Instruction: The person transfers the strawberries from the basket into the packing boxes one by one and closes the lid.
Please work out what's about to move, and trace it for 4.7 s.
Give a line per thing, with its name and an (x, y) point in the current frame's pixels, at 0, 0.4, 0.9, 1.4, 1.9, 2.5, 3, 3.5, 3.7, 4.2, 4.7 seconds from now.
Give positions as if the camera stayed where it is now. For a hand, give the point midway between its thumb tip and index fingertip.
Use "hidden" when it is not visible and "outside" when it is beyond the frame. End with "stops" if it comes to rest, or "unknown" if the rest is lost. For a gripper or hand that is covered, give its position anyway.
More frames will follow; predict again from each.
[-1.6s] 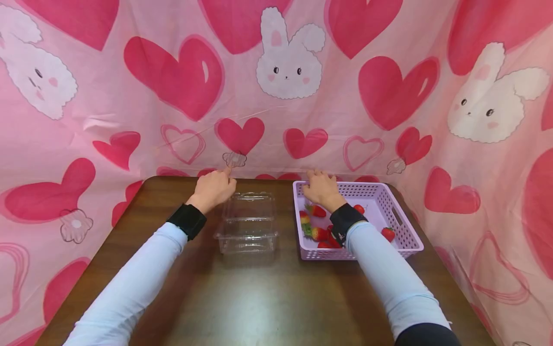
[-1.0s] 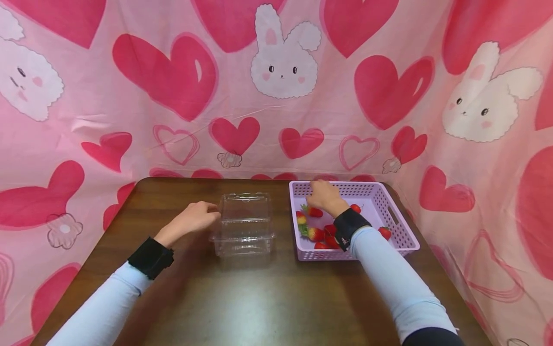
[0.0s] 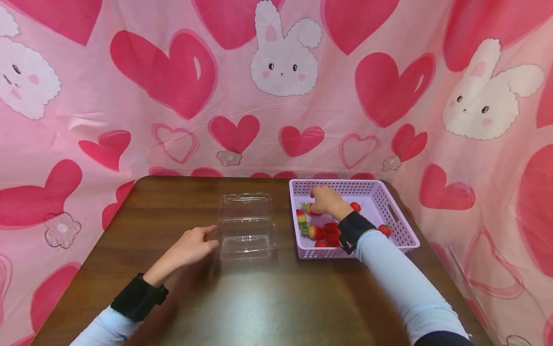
left hand: (216, 236) (217, 242) (218, 245) stops
right hand: (312, 204) (312, 205) (311, 207) (311, 212) (313, 218) (312, 221) (313, 221) (311, 221) (312, 221) (310, 218) (309, 215)

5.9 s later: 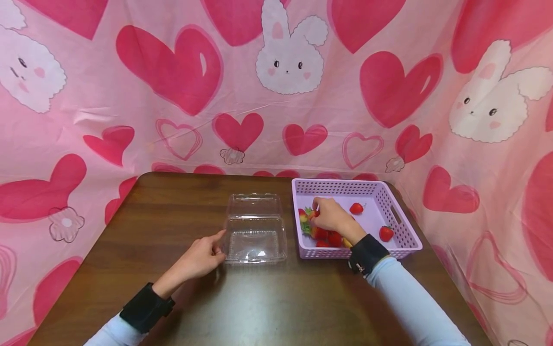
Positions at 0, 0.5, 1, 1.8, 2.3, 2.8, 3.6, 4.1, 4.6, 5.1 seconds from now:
red strawberry with green leaves: (316, 214) (315, 214) (311, 211) (302, 207) (289, 213) (277, 221) (261, 233) (254, 240) stops
right hand: (312, 218) (310, 217) (307, 214) (299, 210) (285, 216) (272, 225) (257, 237) (250, 244) stops

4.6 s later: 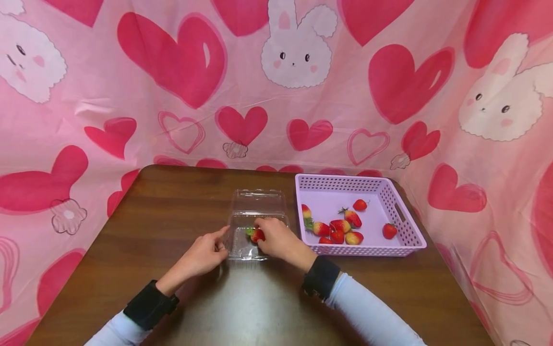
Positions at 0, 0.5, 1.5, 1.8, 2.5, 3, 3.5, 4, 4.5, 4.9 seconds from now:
red strawberry with green leaves: (257, 235) (255, 235) (245, 235) stops
right hand: (253, 238) (254, 242) (246, 246) (245, 245) (248, 240) (252, 232) (264, 224) (276, 220) (286, 215) (299, 213)

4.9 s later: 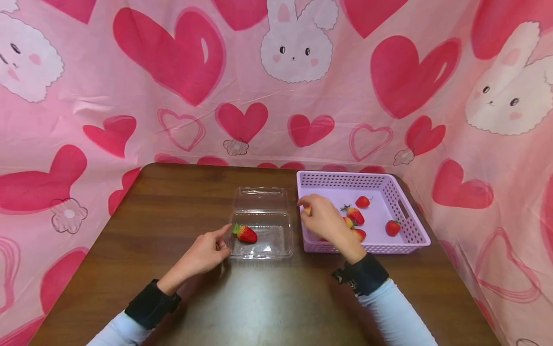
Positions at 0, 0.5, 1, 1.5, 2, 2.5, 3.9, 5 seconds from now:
red and yellow strawberry: (322, 226) (322, 226) (322, 226) (321, 225) (321, 225) (321, 224) (318, 215) (308, 210)
right hand: (300, 210) (317, 213) (317, 221) (318, 226) (318, 227) (318, 227) (316, 217) (305, 212)

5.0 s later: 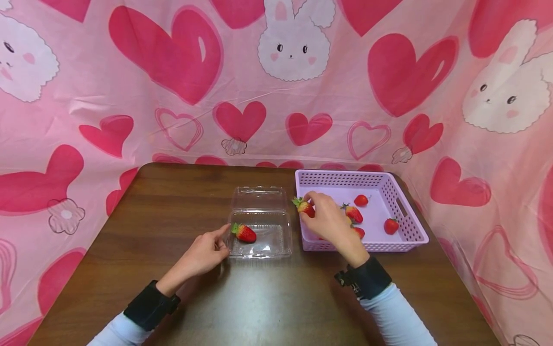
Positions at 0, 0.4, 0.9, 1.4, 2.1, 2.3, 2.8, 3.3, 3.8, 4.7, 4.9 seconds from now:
red and yellow strawberry: (306, 209) (299, 209) (288, 215) (281, 218) (272, 222) (269, 223) (266, 224) (263, 228) stops
right hand: (303, 211) (295, 211) (283, 218) (276, 221) (268, 226) (265, 227) (262, 229) stops

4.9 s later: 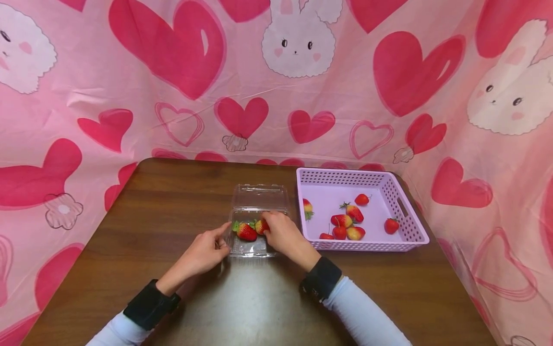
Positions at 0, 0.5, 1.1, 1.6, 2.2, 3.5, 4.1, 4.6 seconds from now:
right hand: (261, 229) (260, 228) (262, 226) (273, 225) (297, 213) (330, 227) (337, 231) (337, 234)

